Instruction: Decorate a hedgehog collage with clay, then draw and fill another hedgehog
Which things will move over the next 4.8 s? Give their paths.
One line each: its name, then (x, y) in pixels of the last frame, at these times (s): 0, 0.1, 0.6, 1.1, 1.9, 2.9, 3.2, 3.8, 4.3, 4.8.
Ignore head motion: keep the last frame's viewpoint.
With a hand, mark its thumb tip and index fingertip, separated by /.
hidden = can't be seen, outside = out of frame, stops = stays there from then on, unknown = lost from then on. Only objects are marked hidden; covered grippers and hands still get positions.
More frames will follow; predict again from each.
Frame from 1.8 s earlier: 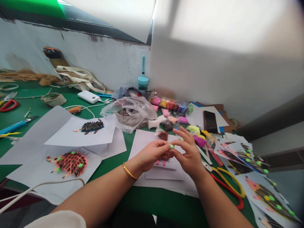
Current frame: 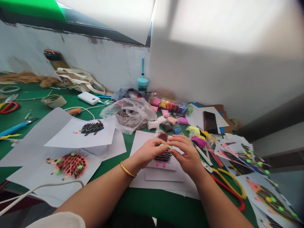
light green clay lump: (165, 146) (166, 146) (162, 147) (161, 146) (160, 145) (159, 145) (159, 145) (158, 142) (154, 138) (154, 137)
small green clay ball: hidden hidden hidden hidden (171, 148) (174, 147) (172, 148) (155, 156) (151, 150) (148, 152)
left hand: (171, 146)/(169, 150) (172, 147)/(169, 150) (169, 146)/(167, 151) (170, 146)/(167, 150) (168, 146)/(166, 148) (168, 143)/(171, 146) (169, 143)/(166, 149) (154, 132)/(163, 138) (141, 128)/(158, 132) (140, 128)/(157, 131)
right hand: (170, 150)/(168, 144) (171, 148)/(168, 146) (171, 150)/(168, 150) (170, 150)/(167, 147) (174, 146)/(170, 145) (171, 148)/(169, 143) (169, 150)/(170, 145) (159, 157)/(154, 155) (150, 165)/(149, 146) (148, 172)/(146, 152)

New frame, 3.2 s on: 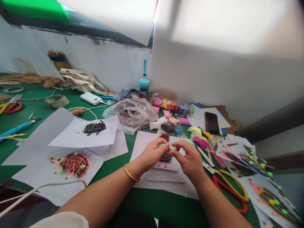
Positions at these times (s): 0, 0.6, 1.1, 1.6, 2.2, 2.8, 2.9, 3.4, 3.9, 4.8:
light green clay lump: (161, 146) (161, 142) (156, 138) (156, 138) (157, 137) (157, 137) (156, 138) (158, 138) (157, 140) (148, 132)
small green clay ball: (174, 148) (157, 156) (153, 150) (150, 152) (151, 152) (152, 152) (153, 152) (151, 154) (159, 154) (174, 149)
left hand: (172, 144)/(168, 149) (156, 133)/(166, 138) (144, 128)/(160, 132) (142, 128)/(159, 132) (144, 129)/(160, 132) (144, 129)/(160, 132) (144, 128)/(160, 132) (145, 129)/(161, 133) (145, 129)/(160, 133) (137, 124)/(150, 125)
right hand: (171, 150)/(172, 146) (161, 157)/(156, 155) (152, 165)/(152, 146) (151, 172)/(149, 152) (153, 168)/(150, 150) (154, 166)/(151, 151) (156, 162)/(153, 152) (156, 161)/(152, 152) (162, 154)/(161, 154) (175, 150)/(173, 149)

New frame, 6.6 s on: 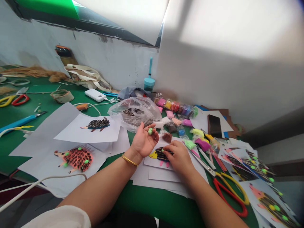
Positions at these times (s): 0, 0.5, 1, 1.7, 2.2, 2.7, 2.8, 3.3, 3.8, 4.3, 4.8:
light green clay lump: (150, 131) (151, 131) (150, 131) (156, 132) (169, 144) (175, 149) (175, 149) (171, 146) (167, 148) (166, 147) (164, 144)
small green clay ball: hidden hidden hidden hidden hidden hidden hidden hidden hidden (181, 151) (177, 145)
left hand: (143, 123)/(154, 125) (143, 123)/(154, 125) (143, 123)/(154, 125) (157, 130)/(160, 126) (171, 142)/(170, 138) (176, 147)/(174, 155) (176, 147)/(174, 153) (176, 148)/(174, 148) (177, 152)/(172, 155) (176, 150)/(171, 155) (175, 144)/(168, 148)
right hand: (164, 150)/(163, 149) (163, 151)/(162, 150) (164, 151)/(162, 149) (165, 150)/(164, 148) (176, 149)/(174, 138) (176, 149)/(172, 147) (175, 149)/(172, 148) (174, 149)/(170, 144) (173, 151)/(172, 153) (176, 151)/(177, 151) (178, 146)/(176, 140)

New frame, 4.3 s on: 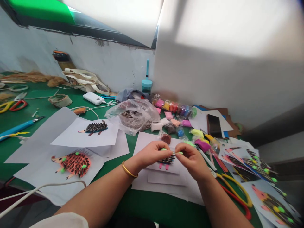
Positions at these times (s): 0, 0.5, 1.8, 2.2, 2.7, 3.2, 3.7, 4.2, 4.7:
light green clay lump: (164, 149) (162, 147) (159, 139) (160, 140) (161, 141) (160, 141) (155, 138) stops
small green clay ball: (180, 153) (176, 147) hidden (154, 152) (157, 150) (156, 155) (154, 152) hidden hidden
left hand: (175, 153)/(170, 157) (173, 147)/(167, 150) (151, 131)/(159, 134) (163, 139)/(163, 133) (160, 137)/(166, 136) (160, 137)/(166, 139) (148, 131)/(158, 136) (147, 130)/(159, 136) (146, 130)/(158, 136)
right hand: (175, 153)/(176, 153) (177, 148)/(174, 142) (150, 172)/(152, 145) (154, 171)/(155, 149) (160, 163)/(158, 146) (162, 163)/(158, 151) (153, 169)/(153, 147) (152, 174)/(151, 151) (154, 172)/(150, 156)

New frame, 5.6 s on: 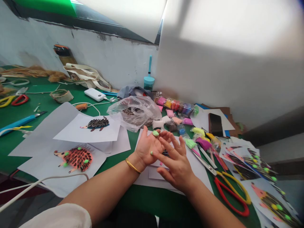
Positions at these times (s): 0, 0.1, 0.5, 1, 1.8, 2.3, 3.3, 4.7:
light green clay lump: (155, 133) (157, 134) (160, 137) (149, 128) (150, 129) (150, 130) (150, 130) (174, 149)
small green clay ball: (152, 153) (152, 153) (154, 156) (179, 144) (171, 152) (173, 155) (171, 156) hidden
left hand: (147, 126)/(159, 132) (148, 127)/(161, 133) (153, 129)/(167, 135) (147, 124)/(151, 125) (150, 125)/(153, 125) (150, 125)/(153, 125) (150, 126)/(154, 126) (177, 145)/(175, 155)
right hand: (154, 168)/(151, 152) (153, 168)/(152, 149) (157, 159)/(152, 154) (180, 144)/(180, 141) (173, 153)/(171, 152) (176, 156)/(174, 156) (173, 158)/(173, 158) (176, 149)/(174, 148)

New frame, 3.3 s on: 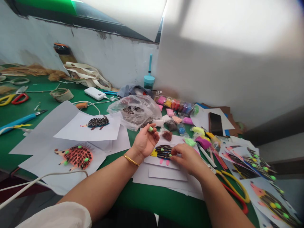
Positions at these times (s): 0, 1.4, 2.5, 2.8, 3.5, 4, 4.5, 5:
light green clay lump: (151, 129) (174, 148) (167, 137) (165, 137) (162, 134) (162, 135) (160, 133) (162, 135)
small green clay ball: hidden hidden (174, 149) (157, 149) hidden hidden (154, 149) (154, 149)
left hand: (150, 125)/(154, 125) (176, 144)/(175, 154) (170, 138)/(171, 133) (154, 127)/(170, 132) (150, 127)/(168, 132) (148, 126)/(166, 129) stops
right hand: (172, 157)/(173, 157) (176, 148)/(173, 147) (175, 150)/(174, 142) (162, 155)/(158, 146) (154, 169)/(154, 145) (152, 172)/(151, 147) (155, 168)/(153, 150) (155, 166)/(154, 147)

